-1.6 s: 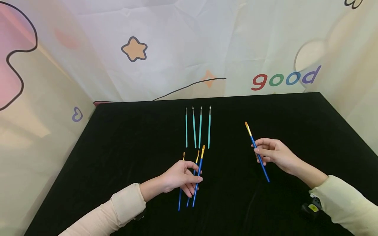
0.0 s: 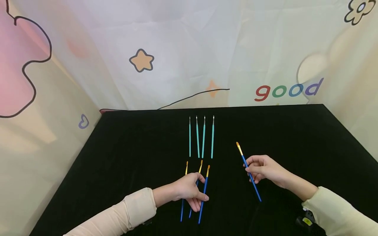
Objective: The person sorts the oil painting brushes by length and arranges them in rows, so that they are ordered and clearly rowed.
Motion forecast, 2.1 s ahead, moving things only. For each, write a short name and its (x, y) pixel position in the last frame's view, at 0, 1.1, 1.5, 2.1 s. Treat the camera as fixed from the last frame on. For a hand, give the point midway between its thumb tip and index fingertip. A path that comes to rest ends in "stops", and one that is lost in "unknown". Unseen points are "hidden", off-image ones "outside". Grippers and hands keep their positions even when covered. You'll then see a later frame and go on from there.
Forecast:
blue paintbrush with gold ferrule: (249, 171) (237, 180) (230, 189) hidden
right hand: (243, 165) (232, 174) (226, 180) unknown

